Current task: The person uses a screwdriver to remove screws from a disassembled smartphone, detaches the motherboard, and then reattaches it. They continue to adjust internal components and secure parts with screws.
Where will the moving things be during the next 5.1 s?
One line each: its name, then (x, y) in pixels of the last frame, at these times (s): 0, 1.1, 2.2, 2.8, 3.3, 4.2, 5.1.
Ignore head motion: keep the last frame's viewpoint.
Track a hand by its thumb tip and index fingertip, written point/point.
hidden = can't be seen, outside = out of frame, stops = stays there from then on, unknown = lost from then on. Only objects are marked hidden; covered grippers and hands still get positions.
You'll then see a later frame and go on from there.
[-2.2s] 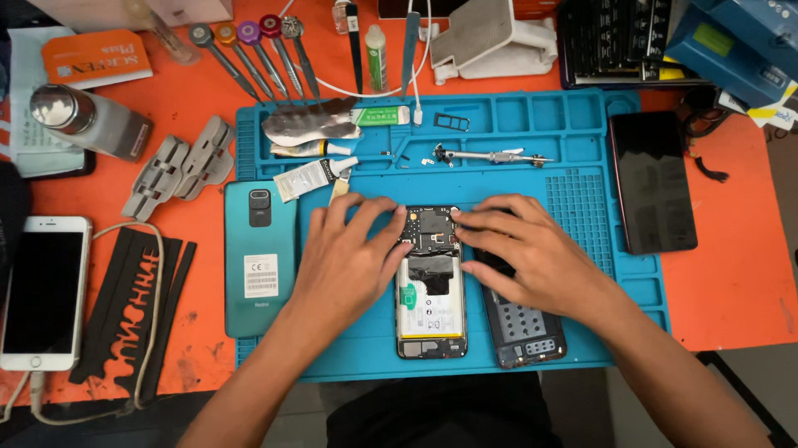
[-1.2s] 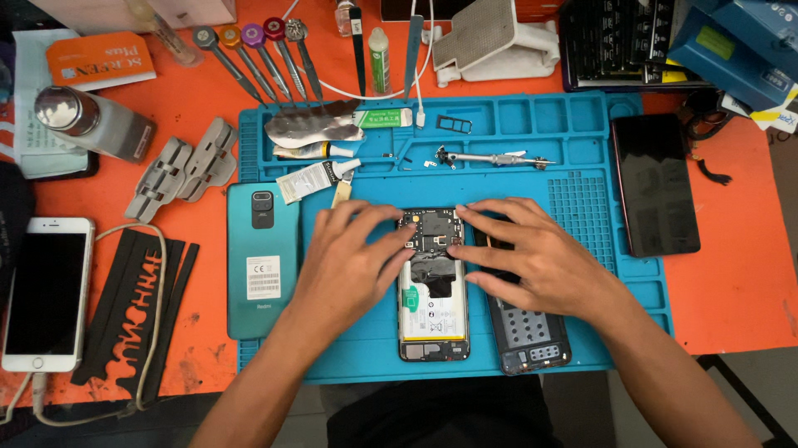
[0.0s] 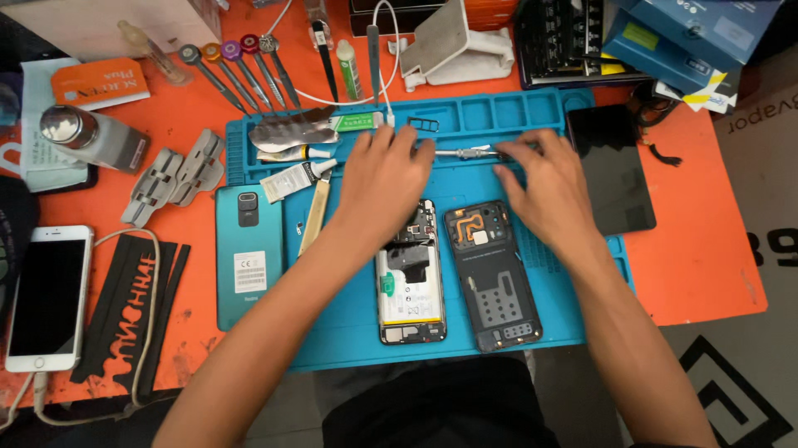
silver precision screwdriver with black cap: (459, 153) (373, 157) (373, 157) (368, 160) (372, 162) (358, 152) (353, 151)
left hand: (417, 153)/(425, 150) (350, 154)/(348, 139) (378, 169)/(364, 137) (374, 168)/(364, 135) (377, 171)/(365, 135) (353, 156)/(334, 118) (356, 162)/(328, 139)
right hand: (500, 168)/(500, 148) (433, 187)/(425, 172) (427, 191)/(422, 182) (419, 193)/(420, 188) (420, 192)/(421, 189) (428, 182)/(426, 180) (431, 187)/(435, 172)

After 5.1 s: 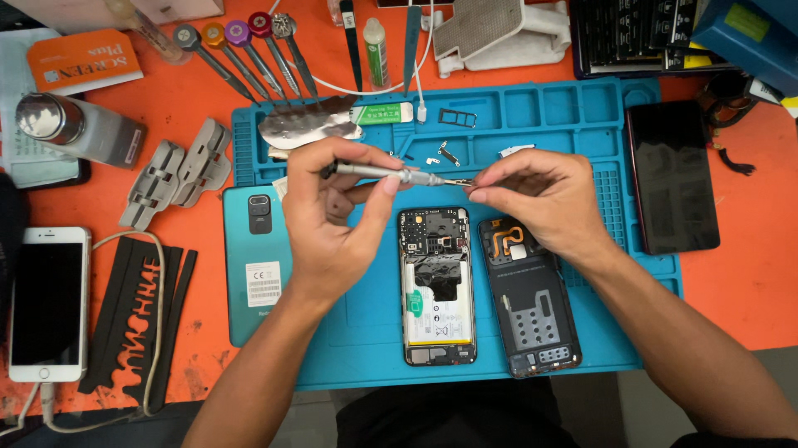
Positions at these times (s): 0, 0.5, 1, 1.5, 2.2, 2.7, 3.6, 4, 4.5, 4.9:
silver precision screwdriver with black cap: (395, 174) (399, 173) (398, 173) (403, 183) (406, 185) (408, 186) (405, 185) (405, 185) (394, 182) (401, 189)
left hand: (394, 181)/(362, 154) (398, 182)/(370, 156) (395, 179)/(367, 154) (411, 180)/(387, 154) (412, 181)/(386, 157) (415, 180)/(385, 154) (414, 171)/(375, 153) (417, 175)/(377, 153) (405, 169)/(367, 151) (414, 178)/(378, 156)
right hand: (471, 200)/(478, 183) (470, 199)/(482, 182) (468, 198)/(481, 164) (486, 193)/(474, 192) (490, 212)/(462, 217) (483, 221)/(461, 221) (482, 224)/(460, 218) (487, 220)/(463, 216) (484, 224)/(456, 210) (475, 225)/(457, 213)

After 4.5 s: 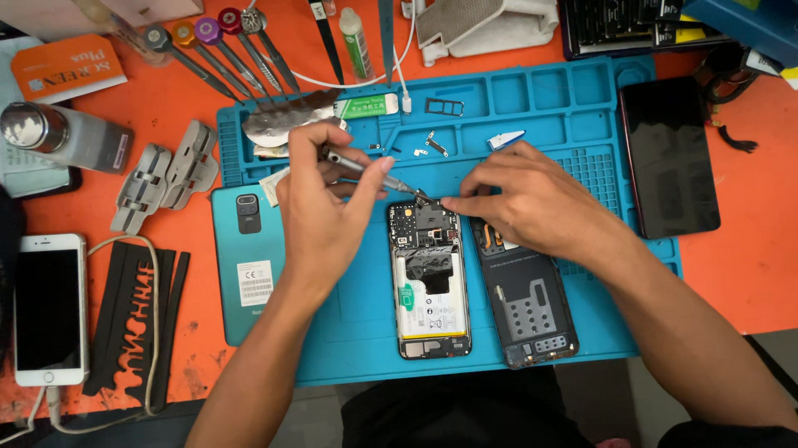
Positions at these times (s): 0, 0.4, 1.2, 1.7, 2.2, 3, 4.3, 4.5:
silver precision screwdriver with black cap: (377, 175) (383, 182) (383, 180) (387, 175) (378, 173) (384, 179) (394, 188) hidden
left hand: (387, 161)/(346, 145) (396, 170)/(358, 149) (395, 172)/(359, 153) (401, 168)/(367, 157) (387, 162)/(349, 151) (395, 165)/(358, 155) (422, 195)/(398, 163) (438, 211)/(443, 199)
right hand: (476, 214)/(446, 201) (466, 216)/(446, 204) (473, 207)/(453, 203) (479, 222)/(451, 221) (482, 221)/(457, 224) (476, 208)/(449, 207) (483, 202)/(450, 198) (478, 205)/(457, 200)

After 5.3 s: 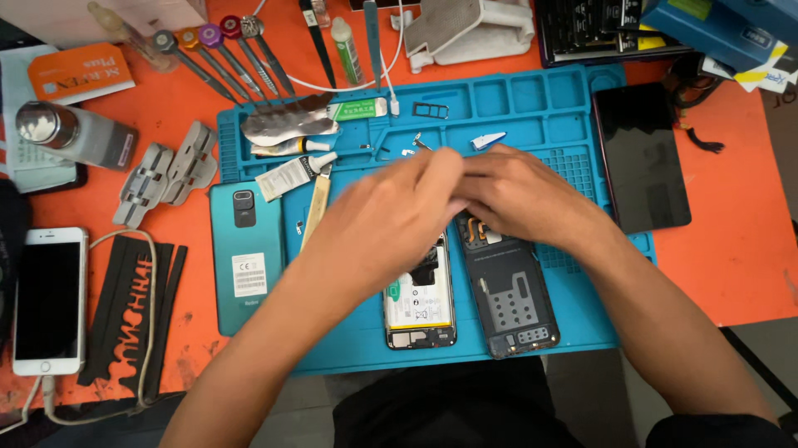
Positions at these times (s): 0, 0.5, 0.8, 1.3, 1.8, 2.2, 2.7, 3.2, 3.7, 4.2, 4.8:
silver precision screwdriver with black cap: hidden hidden hidden hidden (355, 169) (360, 174) (353, 170) (355, 170) (357, 174) (358, 174) (322, 172)
small rectangular black and silver phone component: hidden hidden hidden hidden (419, 180) (422, 183) (419, 181) (420, 182) (420, 183) (423, 182) (373, 186)
left hand: (457, 212)/(430, 198) (452, 177)/(418, 185) (421, 215)/(448, 199) (410, 208)/(433, 190) (365, 173)/(313, 155) (374, 178)/(325, 159) (366, 170)/(316, 152) (368, 168)/(319, 151) (370, 173)/(317, 157) (377, 179)/(324, 158) (340, 164)/(297, 145)
right hand: (459, 196)/(453, 198) (460, 201)/(454, 192) (453, 196)/(461, 191) (452, 192)/(454, 185) (447, 190)/(448, 124) (446, 190)/(446, 130) (449, 183)/(446, 170) (442, 193)/(437, 177) (436, 193)/(440, 187) (438, 189)/(442, 183) (432, 208)/(424, 200)

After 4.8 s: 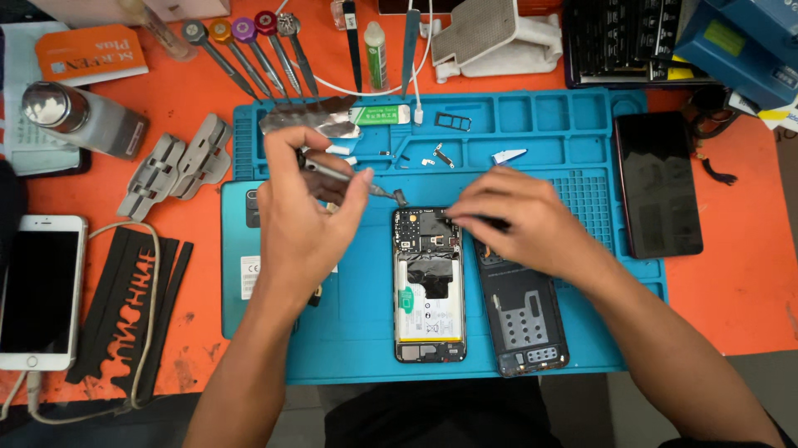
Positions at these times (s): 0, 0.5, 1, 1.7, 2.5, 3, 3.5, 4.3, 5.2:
silver precision screwdriver with black cap: (349, 179) (353, 184) (377, 200) hidden hidden hidden hidden hidden (395, 177)
small rectangular black and silver phone component: (400, 198) (401, 205) hidden hidden hidden hidden hidden hidden (462, 195)
left hand: (368, 172)/(327, 151) (375, 180)/(338, 156) (401, 202)/(378, 172) (417, 208)/(419, 203) (387, 226)/(406, 217) (379, 224)/(406, 215) (376, 217)/(404, 206) (405, 211)/(405, 195) (420, 186)/(371, 162)
right hand: (454, 223)/(447, 214) (455, 229)/(440, 221) (453, 232)/(443, 222) (458, 224)/(449, 224) (455, 222)/(444, 216) (452, 224)/(442, 208) (454, 219)/(442, 194) (461, 213)/(443, 186) (468, 209)/(470, 154)

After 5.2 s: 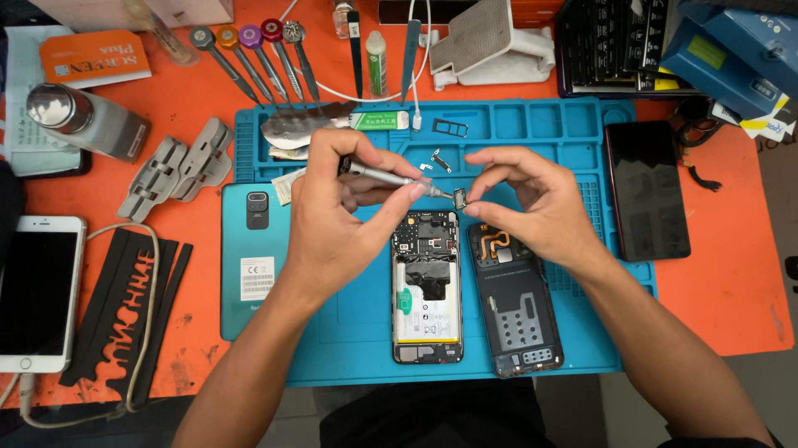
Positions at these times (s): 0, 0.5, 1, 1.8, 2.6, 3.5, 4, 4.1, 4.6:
left hand: (421, 188)/(374, 164) (427, 194)/(385, 173) (424, 197)/(388, 173) (411, 194)/(390, 149) (454, 222)/(410, 219) (430, 225)/(426, 228) (452, 211)/(417, 207) (397, 231)/(431, 216) (399, 233)/(429, 223)
right hand: (466, 212)/(468, 159) (465, 206)/(467, 161) (462, 205)/(464, 163) (464, 205)/(456, 181) (452, 229)/(440, 217) stops

